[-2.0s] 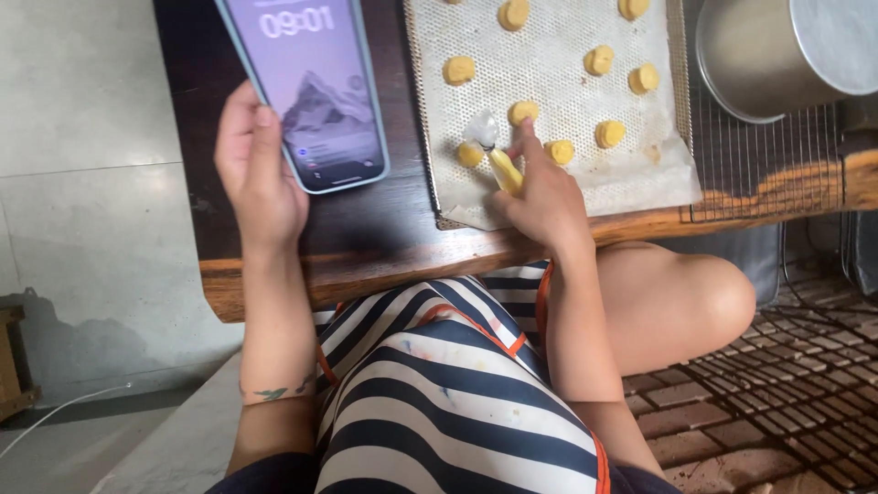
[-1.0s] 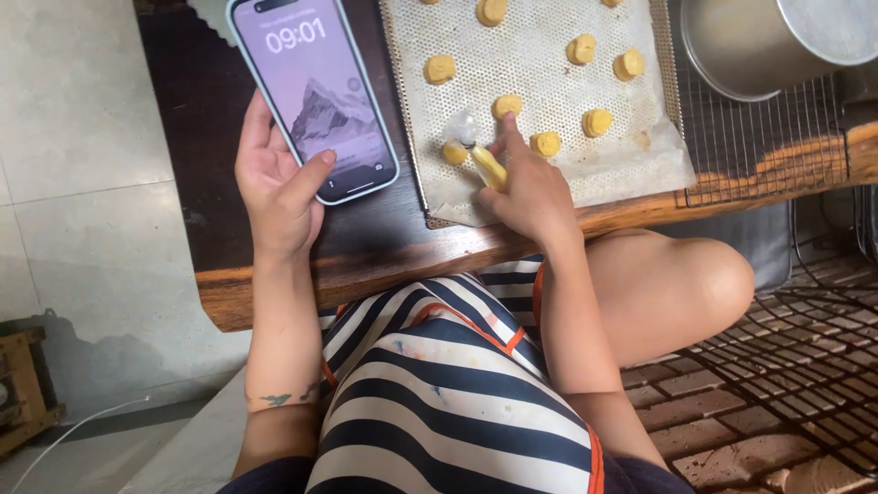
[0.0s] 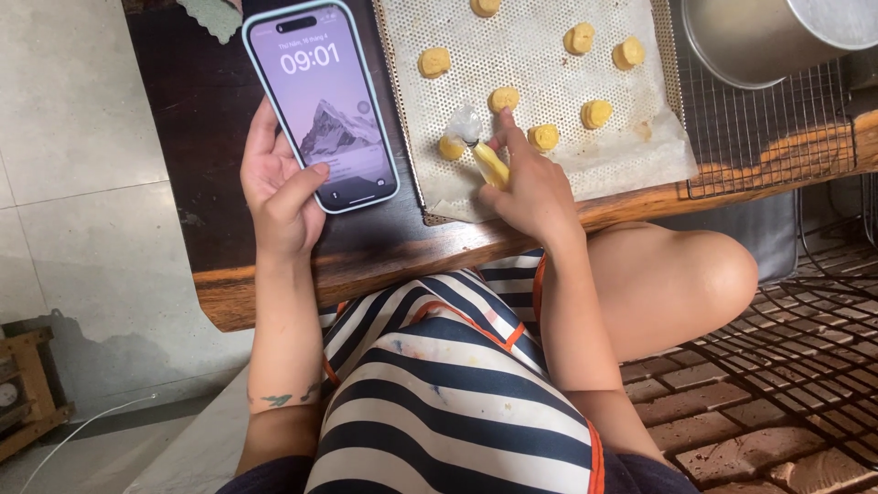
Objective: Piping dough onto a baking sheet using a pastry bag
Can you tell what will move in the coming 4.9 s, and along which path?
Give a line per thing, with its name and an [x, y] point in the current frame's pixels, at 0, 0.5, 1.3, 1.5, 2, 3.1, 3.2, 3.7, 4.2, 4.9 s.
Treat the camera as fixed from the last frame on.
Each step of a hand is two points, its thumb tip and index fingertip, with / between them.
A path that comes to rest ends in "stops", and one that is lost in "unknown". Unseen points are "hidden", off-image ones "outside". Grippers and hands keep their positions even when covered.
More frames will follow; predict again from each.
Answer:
smartphone in light blue case: [321, 106] [311, 117] [309, 125] [305, 126] [297, 122] [279, 132] [278, 134] [274, 134] [260, 148] [264, 145]
pastry bag of yellow dough: [495, 167] [495, 167] [495, 167] [495, 168] [494, 168] [496, 169] [497, 168] [497, 169] [511, 149] [509, 156]
left hand: [325, 164]/[279, 91] [296, 146]/[272, 99] [285, 143]/[270, 108] [283, 138]/[268, 108] [281, 136]/[258, 106] [273, 131]/[240, 122] [264, 125]/[238, 122] [278, 131]/[230, 127] [218, 125]/[219, 126] [195, 105]/[223, 160]
right hand: [485, 191]/[500, 111] [485, 194]/[488, 144] [488, 195]/[490, 150] [487, 195]/[489, 150] [486, 194]/[488, 148] [487, 193]/[489, 144] [487, 193]/[488, 144] [486, 189]/[492, 131] [496, 178]/[513, 108] [497, 169]/[510, 128]

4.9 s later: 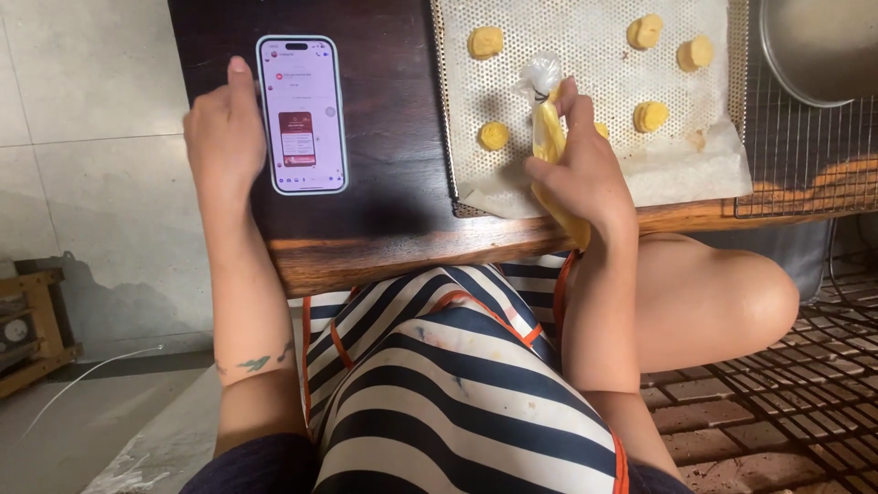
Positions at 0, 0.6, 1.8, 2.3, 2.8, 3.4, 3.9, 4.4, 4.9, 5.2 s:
pastry bag of yellow dough: [551, 154] [584, 150] [579, 154] [605, 164] [616, 167] [651, 165] [672, 172] [684, 174] [730, 121] [695, 85]
left hand: [232, 61]/[254, 122] [521, 146]/[540, 93] [515, 124]/[538, 78] [367, 231]/[353, 208] [309, 164]/[291, 154] [254, 133]/[253, 93] [251, 168]/[254, 134] [273, 190]/[283, 168] [522, 269]/[536, 266] [557, 222]/[564, 210]
right hand: [537, 166]/[557, 123] [559, 161]/[571, 109] [548, 160]/[570, 101] [565, 171]/[587, 128] [570, 179]/[595, 137] [614, 153]/[641, 133] [684, 131]/[689, 136] [745, 141]/[717, 128] [830, 110]/[758, 111] [783, 53]/[711, 80]

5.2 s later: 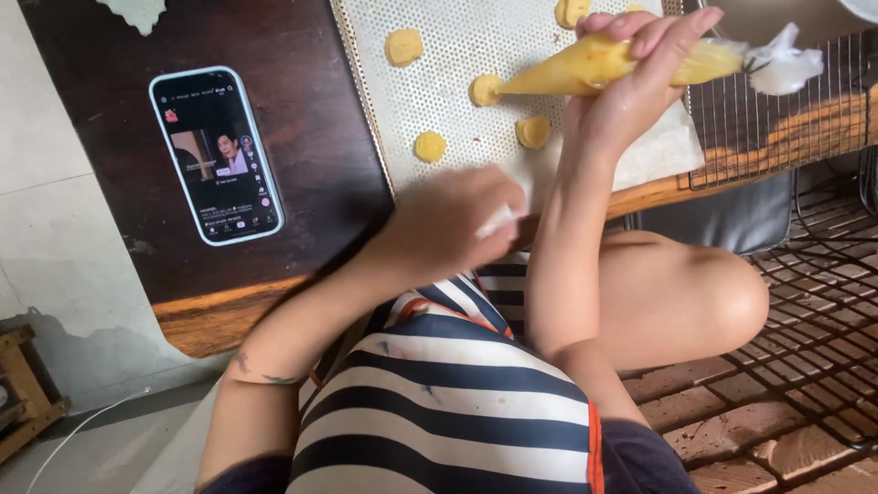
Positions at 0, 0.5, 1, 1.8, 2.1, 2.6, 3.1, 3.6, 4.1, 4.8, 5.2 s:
pastry bag of yellow dough: [626, 65] [599, 58] [587, 56] [586, 66] [587, 65] [572, 64] [573, 69] [587, 71] [578, 68] [559, 72] [567, 80]
left hand: [505, 226]/[509, 213] [517, 246]/[521, 239] [517, 243]/[519, 237] [513, 235]/[511, 232] stops
right hand: [713, 22]/[643, 55] [700, 8]/[628, 52] [691, 11]/[615, 62] [694, 20]/[613, 68] [696, 23]/[615, 68] [680, 27]/[602, 67] [680, 25]/[600, 69] [702, 35]/[621, 75] [688, 40]/[608, 68] [668, 32]/[587, 71] [680, 39]/[602, 82]

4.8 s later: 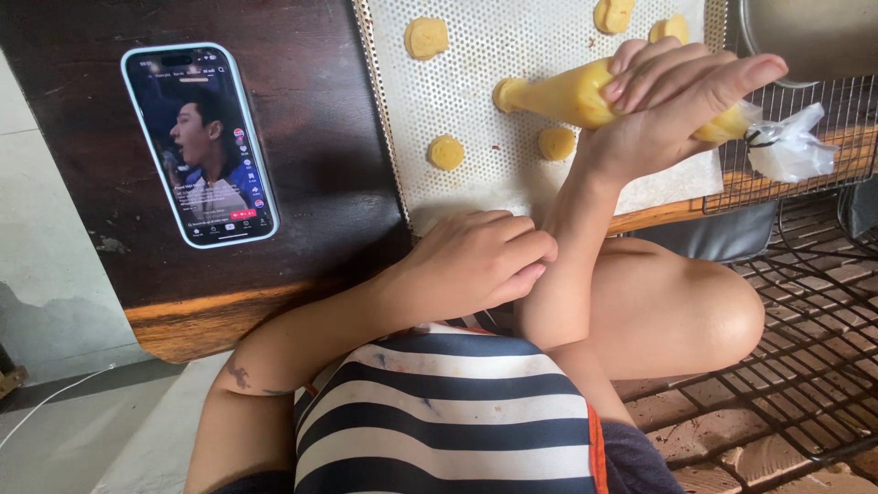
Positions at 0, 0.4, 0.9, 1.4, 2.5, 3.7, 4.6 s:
pastry bag of yellow dough: [620, 99] [626, 107] [640, 109] [649, 111] [686, 127] [666, 128] [687, 127]
left hand: [537, 260]/[535, 259] [534, 260]/[532, 259] [535, 261]/[534, 260] [518, 254]/[512, 253] [511, 128]/[508, 107] [536, 136]/[532, 141] [419, 27]/[410, 25]
right hand: [764, 76]/[652, 101] [772, 84]/[664, 113] [789, 94]/[684, 118] [821, 95]/[711, 125] [859, 126]/[744, 145] [844, 111]/[742, 147] [869, 120]/[766, 150]

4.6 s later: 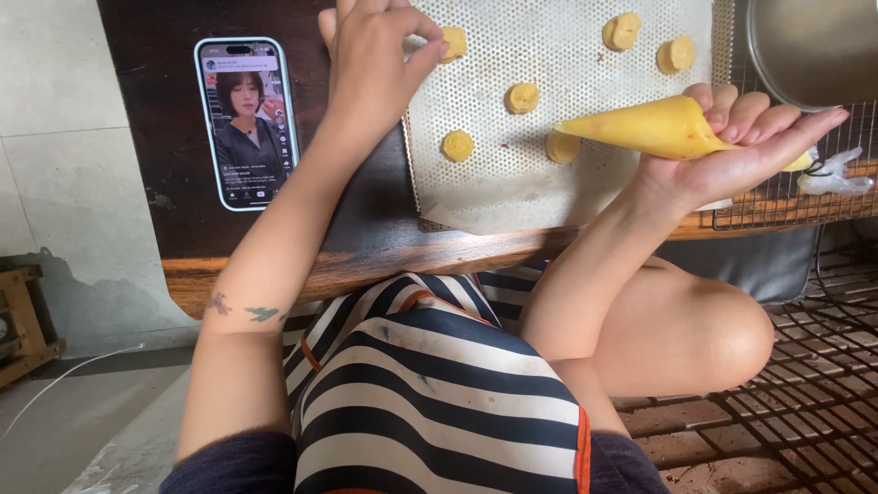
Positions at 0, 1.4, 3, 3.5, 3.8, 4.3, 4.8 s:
pastry bag of yellow dough: [678, 132] [675, 133] [680, 136] [677, 137] [645, 150] [579, 205] [615, 310]
left hand: [446, 45]/[438, 43] [449, 74]/[438, 33] unknown
right hand: [839, 120]/[752, 153] [837, 125]/[748, 159] [838, 135]/[751, 163] [835, 133]/[750, 160] [809, 109]/[721, 156] [516, 199]/[513, 208] [594, 294]/[592, 254]

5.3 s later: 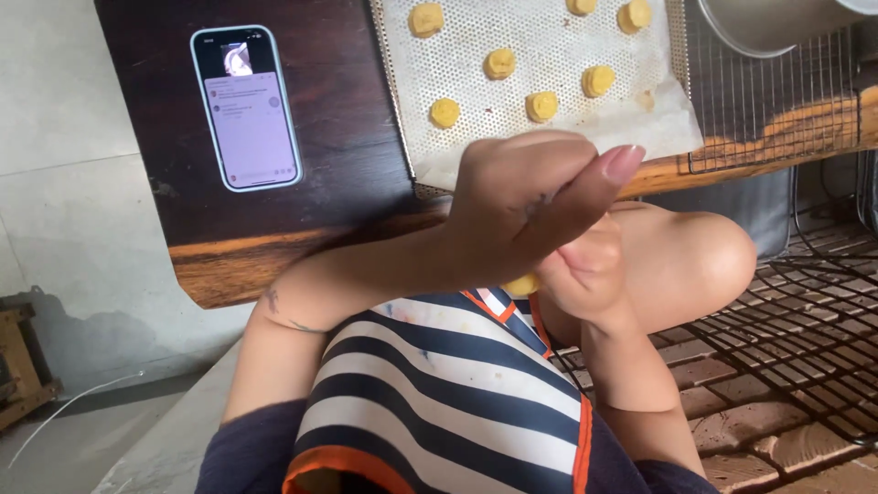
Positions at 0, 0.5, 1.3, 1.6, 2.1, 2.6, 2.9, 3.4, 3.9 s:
pastry bag of yellow dough: [525, 272] [527, 261] [627, 114] [606, 89] [587, 88] stops
left hand: [623, 168]/[544, 218] [719, 341]/[632, 318] [748, 204]/[708, 92] [655, 209]/[589, 176] [646, 197]/[578, 163] [648, 192]/[578, 156] [648, 195]/[578, 158] [649, 191]/[578, 150] [652, 196]/[576, 156]
right hand: [539, 238]/[552, 264] [607, 215]/[607, 221] [720, 178]/[682, 223] [694, 66]/[628, 86] [678, 69]/[606, 92] [679, 62]/[604, 90] [686, 72]/[611, 92] [682, 76]/[608, 91] [684, 83]/[609, 96]

